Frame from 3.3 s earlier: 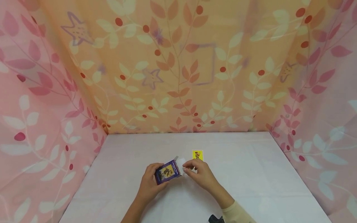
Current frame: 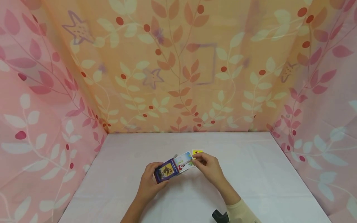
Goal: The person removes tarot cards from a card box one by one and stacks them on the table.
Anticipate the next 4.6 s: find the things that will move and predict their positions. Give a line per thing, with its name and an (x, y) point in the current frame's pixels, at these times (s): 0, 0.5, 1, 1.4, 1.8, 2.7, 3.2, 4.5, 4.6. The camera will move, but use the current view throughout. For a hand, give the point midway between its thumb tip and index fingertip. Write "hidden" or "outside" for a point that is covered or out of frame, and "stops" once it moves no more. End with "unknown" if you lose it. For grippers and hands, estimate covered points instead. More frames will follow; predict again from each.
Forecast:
tarot card with blue sky and green field: (184, 162) (185, 161) (189, 158) (192, 157) (194, 156) (199, 151) (200, 150) (200, 154) (199, 155)
right hand: (192, 161) (196, 158) (201, 154) (203, 152) (204, 149) (205, 141) (204, 140) (201, 144) (201, 144)

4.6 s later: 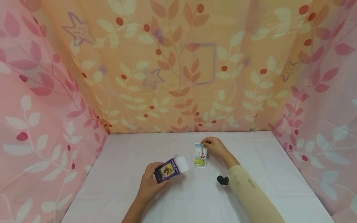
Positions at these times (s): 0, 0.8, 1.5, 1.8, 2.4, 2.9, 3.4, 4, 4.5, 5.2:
right hand: (202, 144) (200, 148) (200, 148) (200, 149) (200, 148) (201, 147) (199, 150) (195, 155) (190, 160) (184, 166)

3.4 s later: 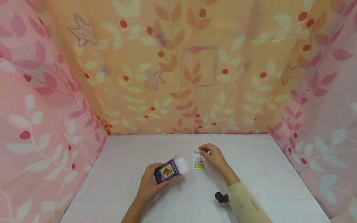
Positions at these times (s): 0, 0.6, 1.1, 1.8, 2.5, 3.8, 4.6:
right hand: (199, 151) (196, 156) (191, 161) (184, 167) (181, 171) (181, 171) (186, 166)

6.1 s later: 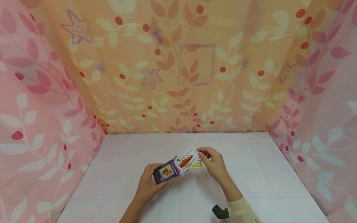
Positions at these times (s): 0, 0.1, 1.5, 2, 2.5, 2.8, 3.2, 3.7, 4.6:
white tarot card with red-robed figure: (187, 159) (187, 159) (196, 155) (197, 154) (197, 153) (198, 155) stops
right hand: (197, 153) (198, 152) (203, 145) (200, 143) (199, 142) (199, 144) (199, 145) stops

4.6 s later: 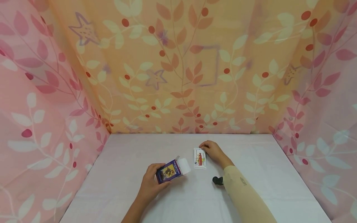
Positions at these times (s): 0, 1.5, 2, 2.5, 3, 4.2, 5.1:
right hand: (201, 148) (200, 149) (199, 149) (197, 151) (195, 156) (185, 168) (182, 172)

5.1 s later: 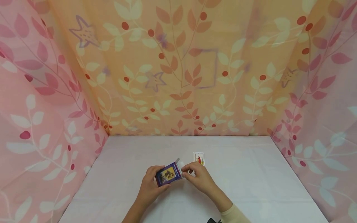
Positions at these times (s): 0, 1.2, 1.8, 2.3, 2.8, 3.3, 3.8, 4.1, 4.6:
multicoloured tarot card with blue and yellow picture: hidden hidden (182, 169) (182, 168) (182, 167) (184, 166) (186, 164) (188, 164) (192, 162)
right hand: (181, 173) (183, 172) (184, 172) (185, 169) (188, 166) (192, 163) (196, 160) (197, 159) (202, 156)

